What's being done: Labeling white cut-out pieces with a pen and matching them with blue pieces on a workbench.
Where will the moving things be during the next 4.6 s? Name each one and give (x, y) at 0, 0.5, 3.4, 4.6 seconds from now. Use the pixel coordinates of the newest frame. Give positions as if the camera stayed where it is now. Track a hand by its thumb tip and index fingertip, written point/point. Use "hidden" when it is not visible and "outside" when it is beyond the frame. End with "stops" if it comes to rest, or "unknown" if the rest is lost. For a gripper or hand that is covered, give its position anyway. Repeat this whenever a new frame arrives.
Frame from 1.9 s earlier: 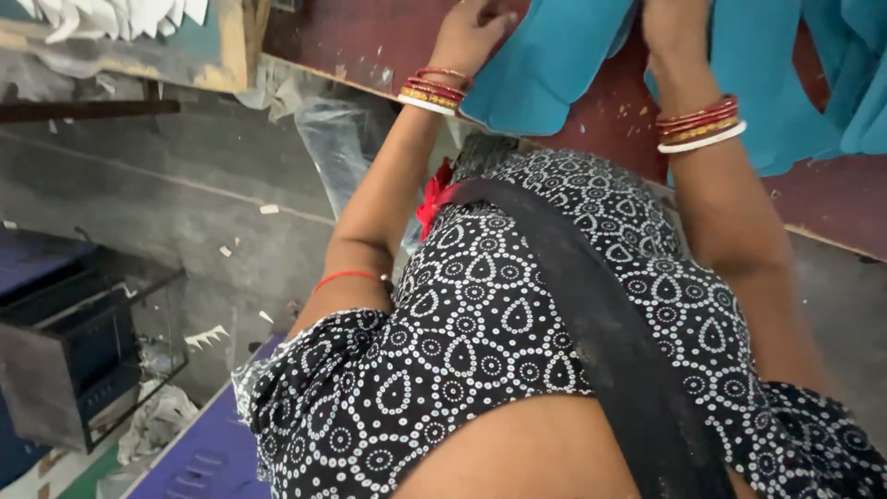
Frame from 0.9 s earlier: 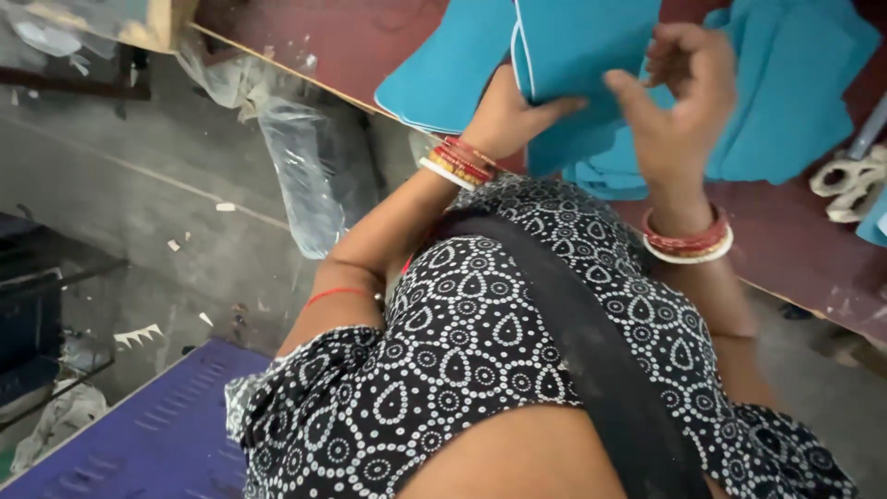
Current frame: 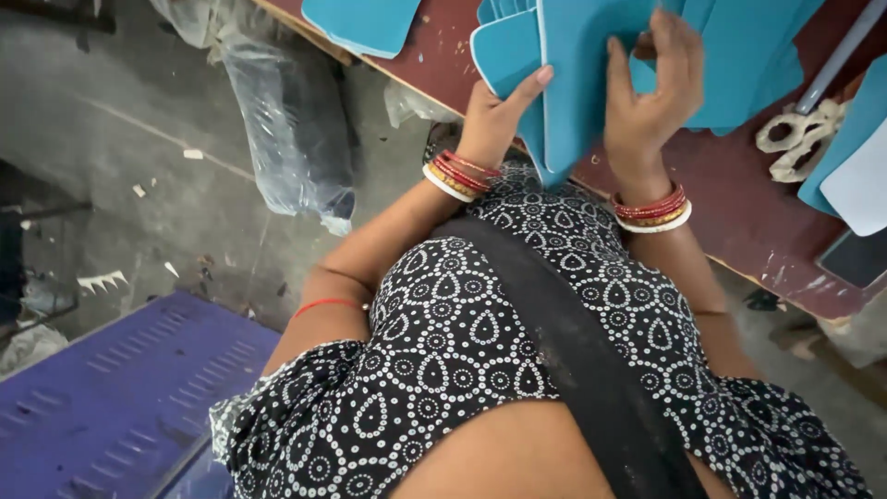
bunch of blue and white cut-out pieces: (571, 76) (548, 83) hidden hidden
bunch of blue and white cut-out pieces: (360, 22) (360, 22) (453, 54) (513, 63)
left hand: (544, 76)/(551, 74) (525, 72)/(533, 73) (463, 6)/(452, 5) (496, 64)/(522, 53)
right hand: (613, 39)/(648, 14) (740, 33)/outside (597, 45)/(615, 19) (728, 15)/outside

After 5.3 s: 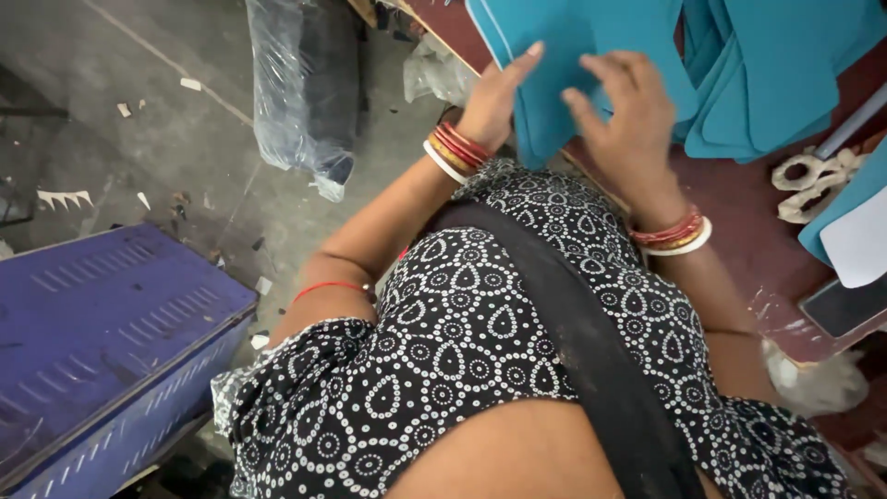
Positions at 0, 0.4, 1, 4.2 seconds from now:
bunch of blue and white cut-out pieces: (568, 55) (588, 48) (583, 72) hidden
left hand: (532, 50)/(550, 43) (560, 88)/(566, 69) (565, 61)/(563, 54) outside
right hand: (576, 92)/(593, 64) (573, 104)/(587, 86) (634, 75)/(656, 60) (770, 121)/(773, 116)

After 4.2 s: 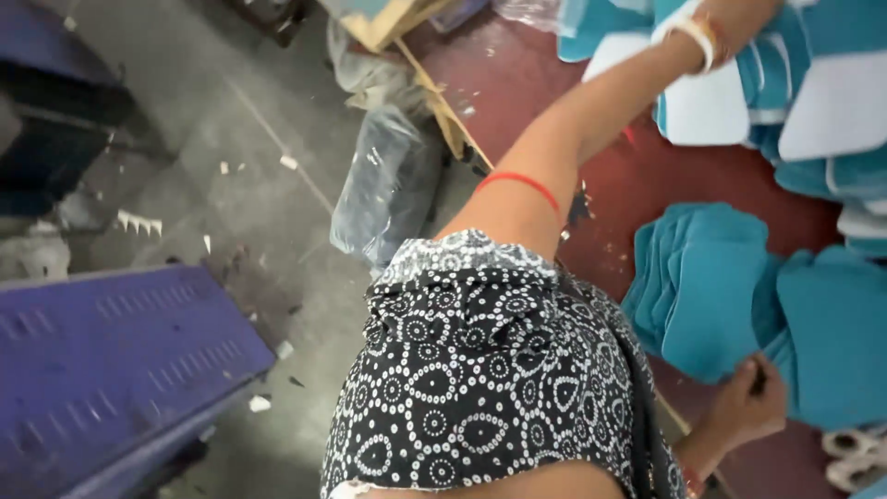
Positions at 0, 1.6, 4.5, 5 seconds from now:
bunch of blue and white cut-out pieces: (707, 97) hidden (556, 231) (543, 256)
right hand: (749, 362)/(753, 359) (638, 244)/(683, 222) (589, 251)/(624, 240) (569, 279)/(599, 249)

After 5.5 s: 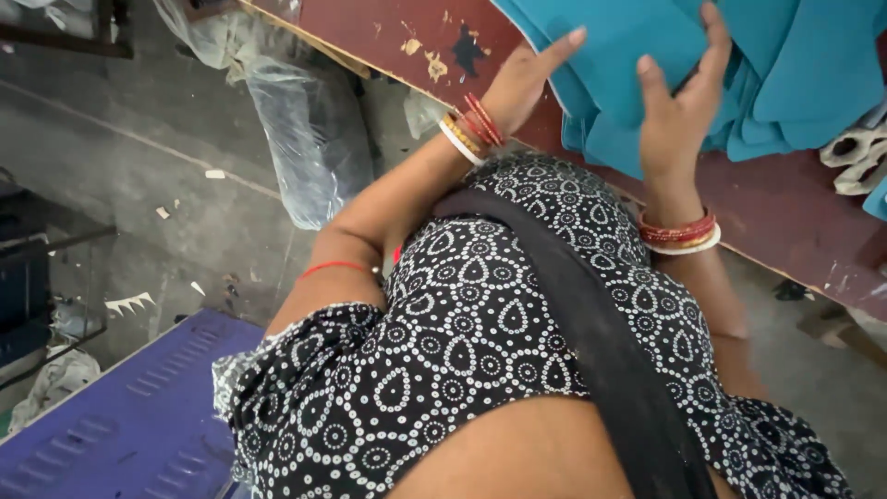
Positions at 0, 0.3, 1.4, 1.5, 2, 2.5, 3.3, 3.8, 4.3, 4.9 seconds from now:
bunch of blue and white cut-out pieces: (610, 58) (603, 42) (573, 53) (568, 54) (549, 51) (569, 49) (559, 47) (588, 56) (577, 44) (601, 62)
left hand: (573, 39)/(591, 40) (591, 54)/(605, 41) (562, 53)/(577, 41) (562, 53)/(574, 32) (550, 62)/(553, 20) (552, 39)/(584, 29) (570, 56)/(569, 40) (579, 66)/(587, 44) (570, 56)/(579, 36) (576, 71)/(582, 49)
right hand: (640, 66)/(703, 18) (600, 96)/(626, 52) (596, 73)/(641, 34) (592, 77)/(627, 45) (657, 62)/(675, 26) (579, 74)/(617, 38) (635, 70)/(635, 45) (655, 60)/(701, 11) (624, 59)/outside (662, 55)/(685, 50)

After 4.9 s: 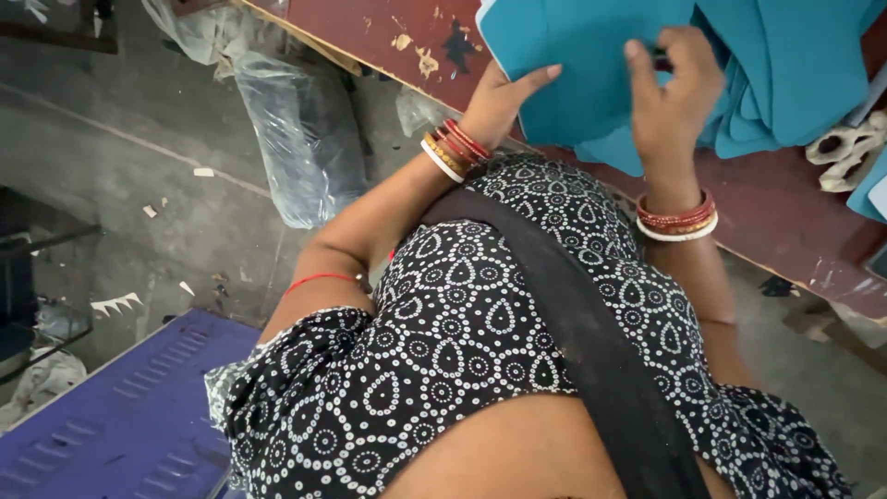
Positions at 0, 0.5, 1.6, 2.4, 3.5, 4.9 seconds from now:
bunch of blue and white cut-out pieces: (575, 62) (576, 66) (621, 27) (553, 42) (570, 54) (583, 55)
left hand: (551, 72)/(557, 50) (555, 71)/(574, 54) (568, 67)/outside (555, 60)/(593, 11) (563, 67)/(580, 51) (532, 46)/(550, 35)
right hand: (634, 55)/(656, 50) (659, 57)/(687, 29) (730, 5)/outside (595, 62)/(625, 33) (601, 65)/(627, 37) (829, 39)/(829, 46)

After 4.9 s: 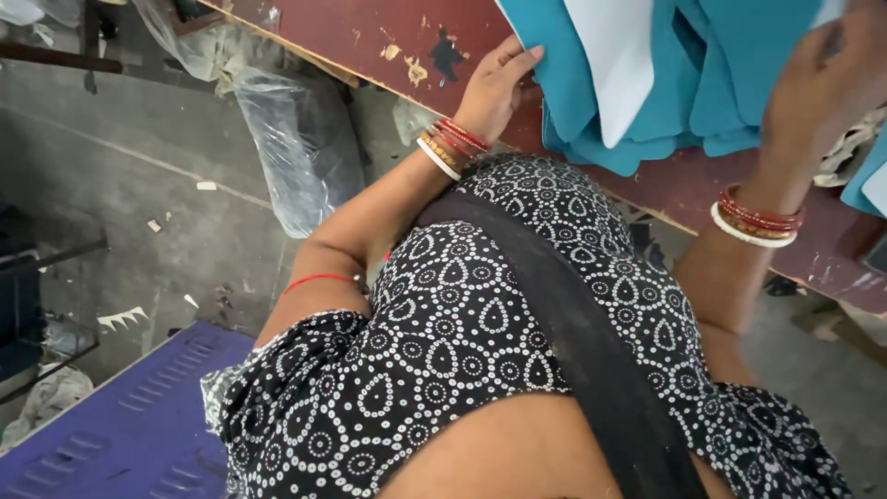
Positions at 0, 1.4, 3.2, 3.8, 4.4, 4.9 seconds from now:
thick stack of blue cut-out pieces: (651, 111) (651, 111) outside outside (592, 11) (607, 7)
left hand: (534, 50)/(552, 39) (563, 70)/(573, 61) (584, 5)/outside outside (533, 59)/outside (546, 46)/outside
right hand: (831, 41)/(832, 47) (615, 82)/(635, 43) (693, 28)/outside (628, 35)/outside (649, 58)/outside (633, 56)/outside

